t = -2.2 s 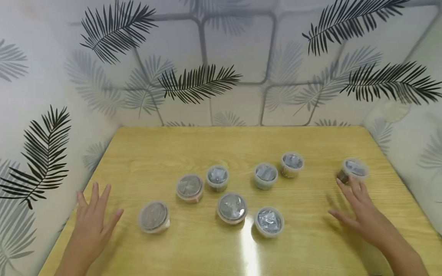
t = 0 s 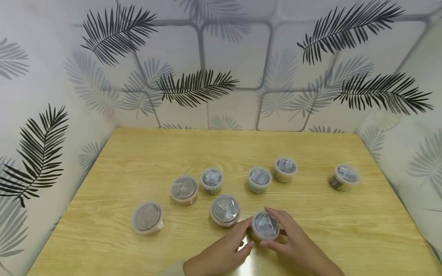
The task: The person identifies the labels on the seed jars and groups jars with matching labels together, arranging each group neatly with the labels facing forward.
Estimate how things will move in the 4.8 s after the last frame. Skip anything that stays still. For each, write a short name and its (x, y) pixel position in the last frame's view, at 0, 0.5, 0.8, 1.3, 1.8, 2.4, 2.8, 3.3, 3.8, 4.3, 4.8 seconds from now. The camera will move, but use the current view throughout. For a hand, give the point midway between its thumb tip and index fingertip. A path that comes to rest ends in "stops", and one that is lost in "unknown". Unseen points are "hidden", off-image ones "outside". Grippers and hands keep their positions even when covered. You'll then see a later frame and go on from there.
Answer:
seed jar with yellow-orange label: (265, 228) (266, 226) (260, 226) (248, 227) (243, 226) (242, 226) (241, 227) (240, 226) (238, 225) stops
left hand: (254, 222) (250, 222) (242, 219) (234, 222) (232, 221) stops
right hand: (262, 218) (266, 217) (267, 216) (257, 217) (257, 216) (254, 216) (253, 216) (252, 213) stops

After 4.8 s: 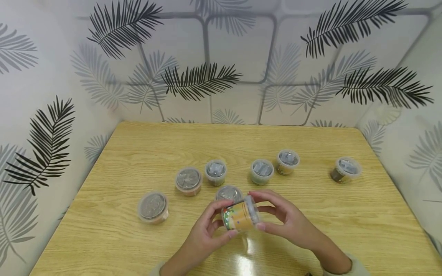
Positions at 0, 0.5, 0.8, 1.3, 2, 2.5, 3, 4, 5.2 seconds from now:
seed jar with yellow-orange label: (240, 215) (240, 216) (240, 217) (241, 217) (242, 218) (243, 217) (246, 216) (234, 206) (233, 205)
left hand: (234, 211) (232, 211) (231, 210) (233, 211) (234, 211) (235, 211) (231, 205) (227, 194) (233, 199)
right hand: (253, 203) (253, 203) (254, 207) (254, 207) (253, 206) (253, 203) (251, 201) (245, 193) (240, 199)

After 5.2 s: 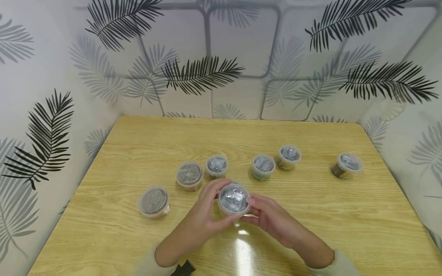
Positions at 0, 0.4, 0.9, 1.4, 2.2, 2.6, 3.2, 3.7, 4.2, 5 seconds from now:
seed jar with yellow-orange label: (234, 201) (233, 198) (230, 191) (217, 178) (189, 170) (155, 156) (127, 152) (122, 148) stops
left hand: (235, 195) (237, 190) (233, 181) (222, 169) (194, 161) (164, 149) (138, 145) (133, 143) (134, 143) (130, 134)
right hand: (241, 195) (243, 191) (234, 189) (222, 178) (220, 180) (225, 187) (227, 190) stops

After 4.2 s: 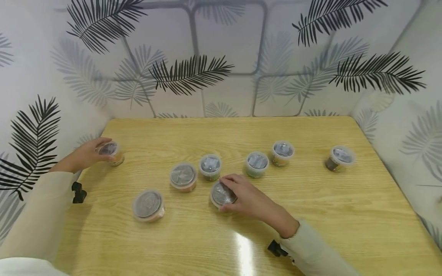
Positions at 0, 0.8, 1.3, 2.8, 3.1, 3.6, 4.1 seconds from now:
left hand: (125, 147) (120, 138) (131, 139) (215, 194) stops
right hand: (221, 189) (221, 189) (223, 182) (237, 182) stops

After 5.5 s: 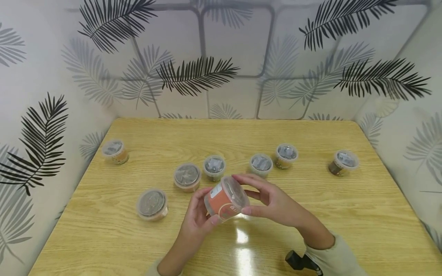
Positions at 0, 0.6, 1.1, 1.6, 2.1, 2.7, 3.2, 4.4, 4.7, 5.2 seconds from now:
seed jar with red label: (227, 199) (229, 201) (229, 201) (227, 201) (238, 176) (250, 138) (247, 143) (243, 146) stops
seed jar with red label: (153, 205) (153, 205) (153, 205) (153, 205) (153, 205) (154, 204) (154, 204) (156, 204) (156, 203) (155, 196)
left hand: (217, 197) (220, 199) (220, 200) (220, 201) (183, 191) (162, 194) (161, 196) (163, 195) (163, 194) (158, 188)
right hand: (238, 188) (239, 188) (239, 189) (238, 188) (247, 166) (249, 134) (245, 139) (240, 142) (236, 139) (224, 159)

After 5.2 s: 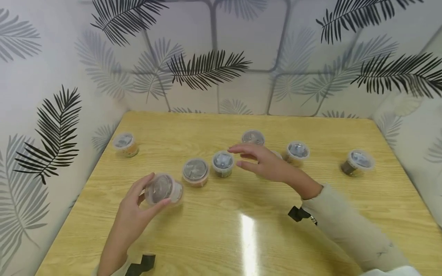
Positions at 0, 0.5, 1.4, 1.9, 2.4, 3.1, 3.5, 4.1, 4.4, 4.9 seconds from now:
seed jar with red label: (164, 191) (201, 188) (211, 182) (211, 184) (212, 186) (213, 187) (215, 187) (215, 188) (216, 190) (218, 192)
left hand: (167, 182) (198, 183) (203, 176) (204, 178) (204, 179) (204, 179) (205, 180) (207, 180) (210, 182) (213, 180)
right hand: (233, 156) (222, 177) (225, 175) (225, 179) (226, 176) (226, 178) (228, 179) (228, 182) (229, 182) (229, 186)

